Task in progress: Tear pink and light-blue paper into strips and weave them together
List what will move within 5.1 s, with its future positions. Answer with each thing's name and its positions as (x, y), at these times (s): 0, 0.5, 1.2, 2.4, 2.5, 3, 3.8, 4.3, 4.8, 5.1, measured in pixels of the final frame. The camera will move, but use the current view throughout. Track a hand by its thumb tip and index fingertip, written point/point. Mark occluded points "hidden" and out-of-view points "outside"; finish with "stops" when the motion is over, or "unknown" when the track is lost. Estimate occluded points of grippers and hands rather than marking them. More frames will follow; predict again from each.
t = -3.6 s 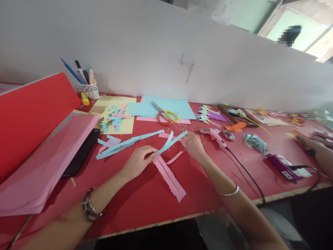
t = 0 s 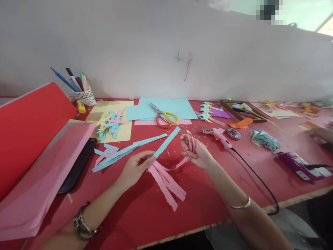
pink paper strip: (191, 139) (189, 137) (189, 137) (185, 138) (185, 138) (182, 136) (186, 136) stops
left hand: (155, 158)/(157, 156) (158, 163)/(161, 161) (159, 163)/(162, 162) (158, 162)/(161, 160) (157, 161)/(161, 160) (156, 160)/(157, 159) (155, 160)/(156, 161) stops
right hand: (185, 136)/(182, 139) (190, 131)/(189, 142) (190, 131)/(191, 142) (186, 135)/(187, 146) (186, 135)/(186, 146) (183, 137)/(181, 143) (187, 133)/(184, 144) (187, 134)/(183, 144) (188, 134)/(184, 145) (186, 136)/(183, 145)

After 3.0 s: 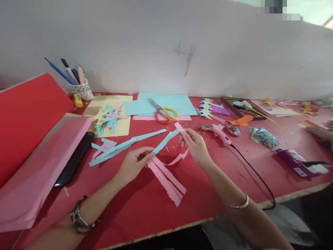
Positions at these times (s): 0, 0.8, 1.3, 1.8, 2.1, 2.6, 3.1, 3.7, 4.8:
right hand: (182, 132)/(181, 138) (187, 128)/(183, 139) (187, 129)/(182, 139) (188, 129)/(183, 140) (185, 130)/(182, 140) (182, 136)/(183, 138) (183, 135)/(181, 138) (184, 136)/(184, 140) (183, 137)/(190, 142)

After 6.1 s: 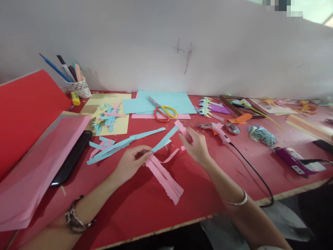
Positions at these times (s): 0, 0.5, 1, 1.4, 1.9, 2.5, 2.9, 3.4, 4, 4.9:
woven pink and light-blue paper strips: (157, 161) (157, 161) (156, 160) (156, 160) (155, 159) (155, 160) (155, 159) (157, 161) (157, 158) (162, 169)
pink paper strip: (182, 128) (172, 140) (169, 144) (164, 144) (160, 151) (162, 155) (164, 160) (165, 162) (163, 157) (169, 164)
left hand: (152, 153)/(153, 155) (152, 152)/(153, 154) (151, 151)/(152, 153) (151, 150)/(152, 153) (149, 150)/(150, 149) (149, 151)/(150, 148) (149, 152)/(151, 146) (151, 155)/(152, 150) (149, 153)/(152, 147) (148, 178)/(148, 176)
right hand: (181, 135)/(189, 141) (171, 144)/(175, 147) (171, 145)/(169, 152) (167, 147)/(167, 156) (163, 153)/(165, 163) (163, 156)/(168, 165) (160, 156)/(167, 163) (155, 160)/(163, 164) (156, 159)/(171, 163) (175, 166)/(183, 170)

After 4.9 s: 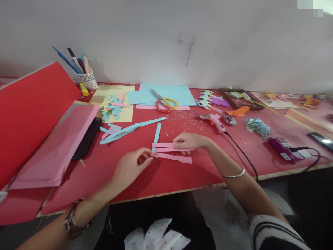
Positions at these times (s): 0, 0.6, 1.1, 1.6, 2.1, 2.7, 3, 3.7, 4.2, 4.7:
pink paper strip: (169, 145) (165, 145) (168, 135) (169, 133) (169, 133) (169, 133) (169, 133) (169, 133) (167, 136) (167, 138)
left hand: (151, 156)/(151, 155) (154, 155)/(155, 148) (159, 151)/(157, 147) (156, 150)/(154, 151) (152, 149)/(154, 152) (154, 151)/(154, 152) (154, 150)/(155, 152) (159, 150)/(156, 150) stops
right hand: (174, 148)/(181, 152) (165, 153)/(163, 145) (168, 150)/(164, 145) (163, 150)/(161, 151) (168, 146)/(168, 144) (166, 145)/(168, 147) (167, 143)/(171, 148) (169, 145)/(172, 148) (169, 140)/(167, 134) (176, 138)/(170, 139)

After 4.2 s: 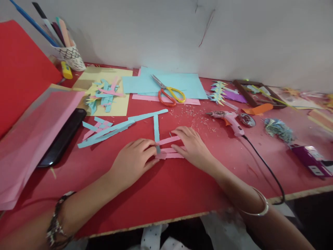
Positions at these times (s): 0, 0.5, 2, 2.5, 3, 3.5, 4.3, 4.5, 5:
pink paper strip: (171, 140) (172, 141) (172, 146) (175, 145) (178, 145) (180, 145) (170, 146) stops
left hand: (160, 157)/(155, 158) (158, 157)/(155, 158) (160, 158)/(153, 159) (159, 157)/(154, 159) (158, 157)/(154, 158) (154, 155)/(157, 156) (153, 156)/(157, 157) (160, 159)/(157, 158) (161, 154)/(159, 157)
right hand: (173, 143)/(171, 135) (182, 141)/(174, 141) (174, 143)/(178, 149) (182, 143)/(186, 148) (196, 141)/(198, 146) (169, 161)/(162, 151) (177, 152)/(171, 151) (179, 147)/(174, 144) (178, 148)/(173, 141)

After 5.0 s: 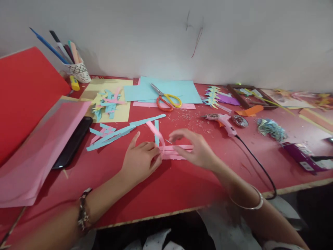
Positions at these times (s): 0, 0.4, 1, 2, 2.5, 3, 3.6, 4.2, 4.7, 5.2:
right hand: (174, 148)/(169, 142) (175, 151)/(167, 149) (164, 152)/(160, 152) (196, 145)/(187, 139) (172, 145)/(166, 145) (163, 148)/(152, 146) (185, 149)/(181, 147) (186, 144)/(184, 151) (183, 146)/(186, 150) (186, 140)/(185, 144)

